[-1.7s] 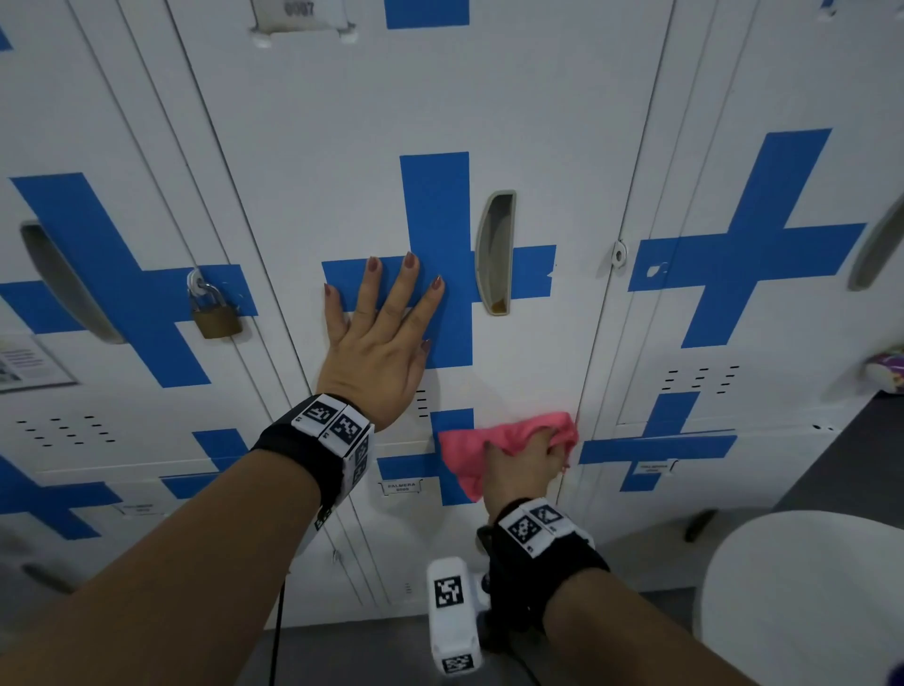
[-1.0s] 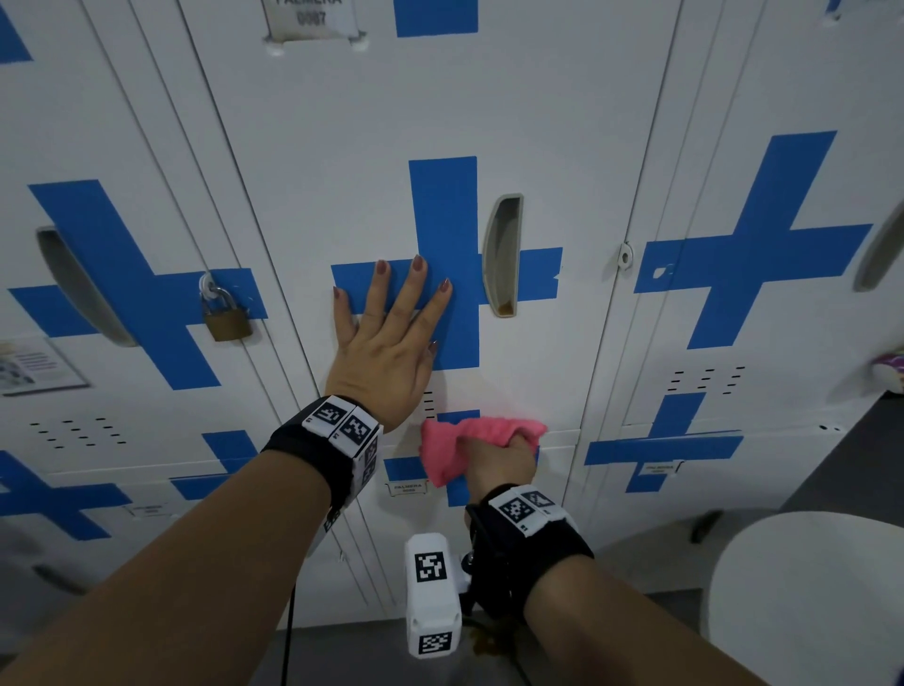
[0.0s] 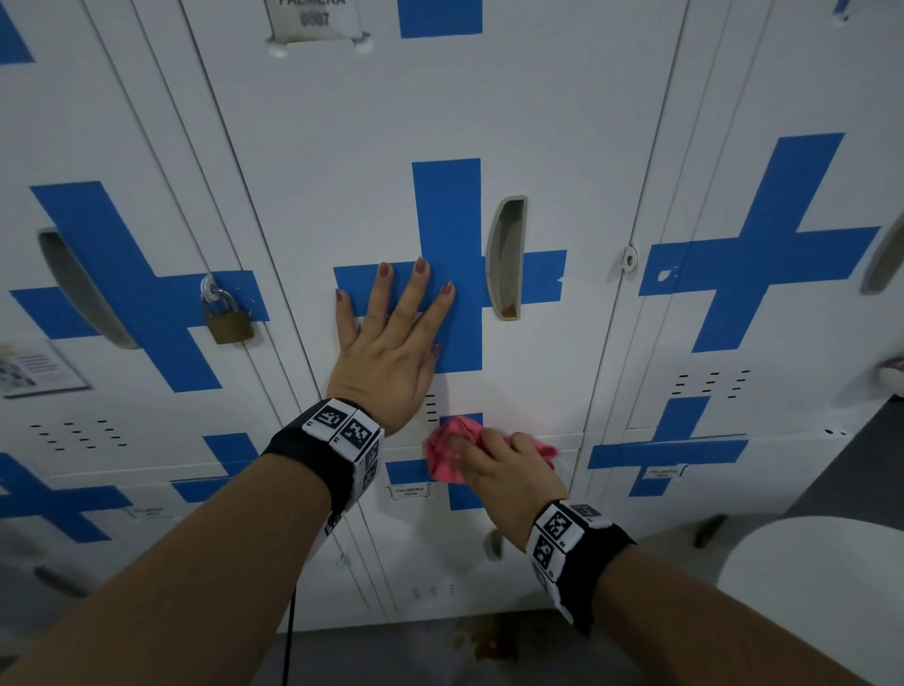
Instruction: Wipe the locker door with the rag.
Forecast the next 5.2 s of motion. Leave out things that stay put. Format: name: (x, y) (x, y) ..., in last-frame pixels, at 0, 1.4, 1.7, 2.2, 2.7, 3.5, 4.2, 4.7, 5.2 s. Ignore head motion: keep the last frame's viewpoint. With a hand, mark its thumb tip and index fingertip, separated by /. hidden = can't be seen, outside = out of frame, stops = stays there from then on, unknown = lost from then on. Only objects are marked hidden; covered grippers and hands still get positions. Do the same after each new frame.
pink rag: (473, 447) (561, 290) (571, 207) (559, 273) (550, 320) (530, 224) (536, 247) (536, 261) (541, 226)
right hand: (492, 494)/(456, 452) (563, 315)/(557, 263) (522, 288)/(548, 183) (549, 351)/(533, 273) (552, 384)/(528, 324) (485, 309)/(507, 221) (521, 342)/(493, 260) (544, 330)/(497, 285) (490, 322)/(490, 248)

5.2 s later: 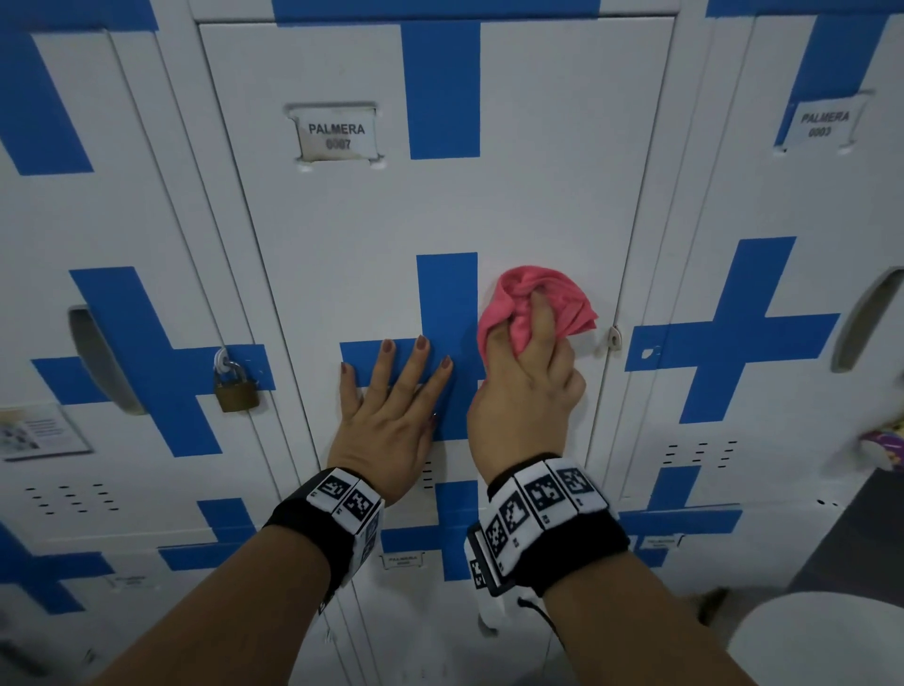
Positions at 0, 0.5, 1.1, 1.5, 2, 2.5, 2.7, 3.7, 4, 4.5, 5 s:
pink rag: (533, 307) (532, 311) (523, 347) (516, 358) (509, 346) (512, 351) (522, 414) (475, 391) (459, 366) (476, 354) (448, 385)
left hand: (427, 413)/(439, 356) (429, 413)/(440, 355) (429, 412)/(438, 354) (430, 412)/(438, 355) (430, 413)/(439, 353) (430, 414)/(440, 351) (432, 416)/(439, 356) (439, 378)/(469, 345) (415, 330)/(431, 295) (419, 309)/(428, 289) (454, 375)/(478, 338)
right hand: (485, 394)/(486, 325) (505, 396)/(486, 325) (538, 407)/(500, 367) (523, 428)/(511, 398) (513, 397)/(507, 391) (530, 423)/(516, 411) (501, 410)/(482, 406) (577, 315)/(572, 244) (566, 339)/(557, 250) (559, 323)/(554, 254) (565, 339)/(557, 252)

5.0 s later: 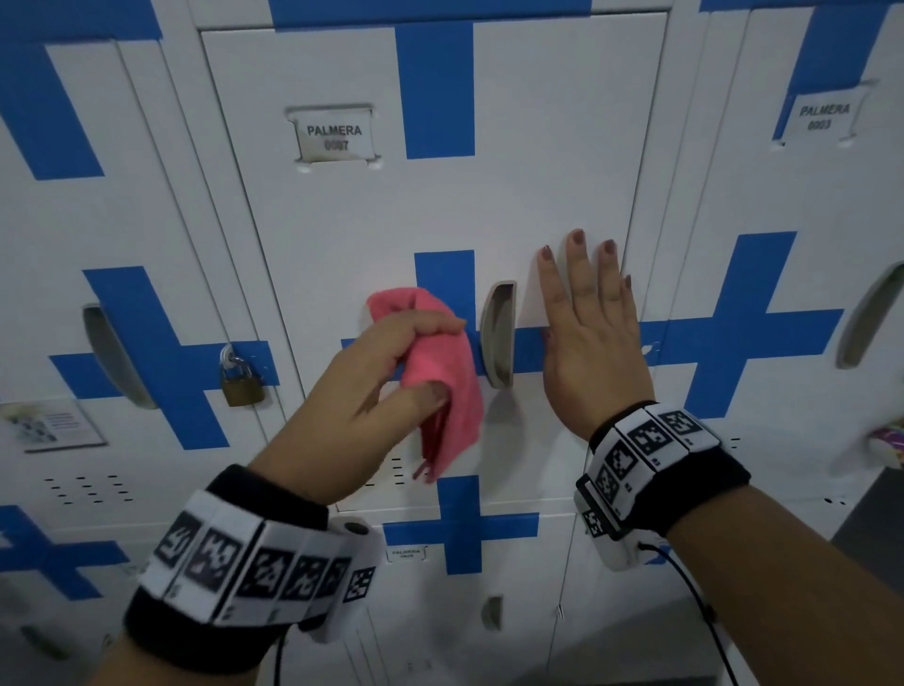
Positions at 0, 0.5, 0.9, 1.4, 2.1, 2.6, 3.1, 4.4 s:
pink rag: (441, 379) (457, 355) (490, 338) (459, 343) (432, 371) (421, 392) (425, 397) (450, 400)
left hand: (446, 370)/(471, 333) (436, 313)/(470, 282) (489, 357)/(502, 301) (484, 362)/(506, 282) (478, 376)/(501, 327) (475, 395)/(493, 381) (484, 388)/(482, 399) (496, 390)/(499, 333)

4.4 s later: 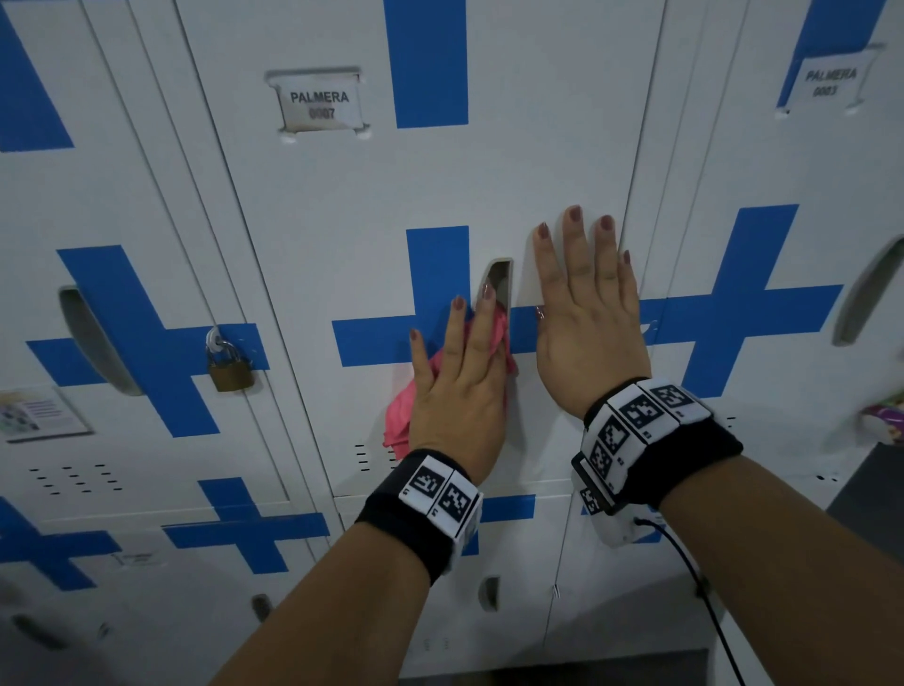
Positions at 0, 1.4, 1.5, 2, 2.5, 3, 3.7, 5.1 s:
pink rag: (445, 382) (493, 398) (493, 399) (488, 359) (464, 358) (455, 396) (503, 401) (476, 368)
left hand: (492, 372)/(494, 313) (484, 374)/(487, 368) (490, 373)/(490, 367) (459, 337)/(484, 308) (485, 340)/(493, 282) (481, 397)/(491, 352) (489, 376)/(484, 366) (481, 398)/(468, 317)

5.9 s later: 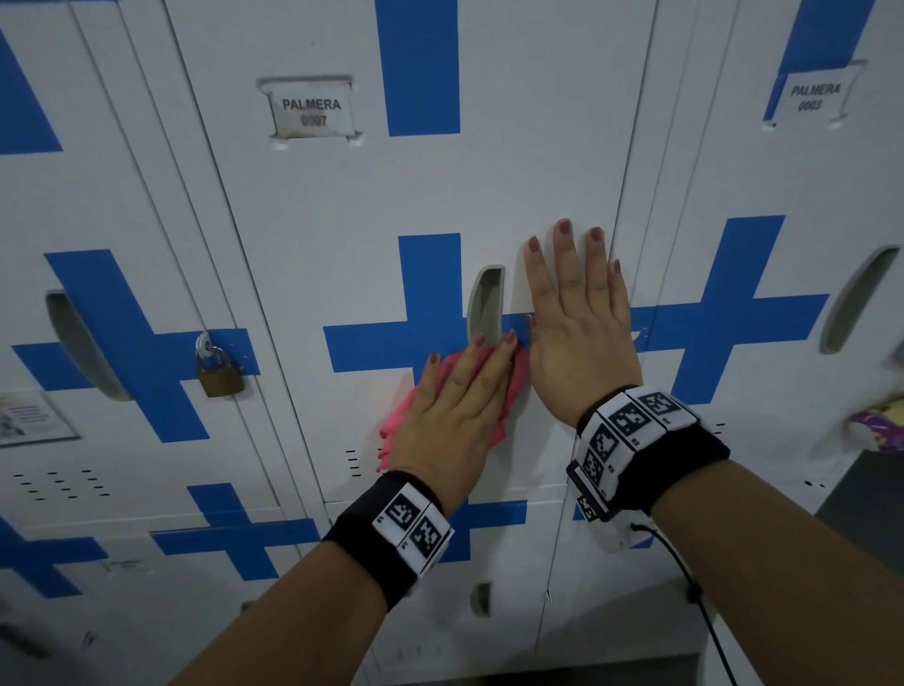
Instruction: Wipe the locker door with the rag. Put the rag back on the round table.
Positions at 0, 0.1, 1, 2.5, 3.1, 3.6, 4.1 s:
pink rag: (455, 396) (455, 395) (494, 296) (465, 412) (405, 460) (440, 503) (420, 483)
left hand: (469, 417)/(504, 347) (467, 412)/(501, 344) (501, 321)/(511, 240) (449, 436)/(493, 388) (411, 493)/(475, 470) (437, 526)/(462, 492) (384, 422)/(396, 411)

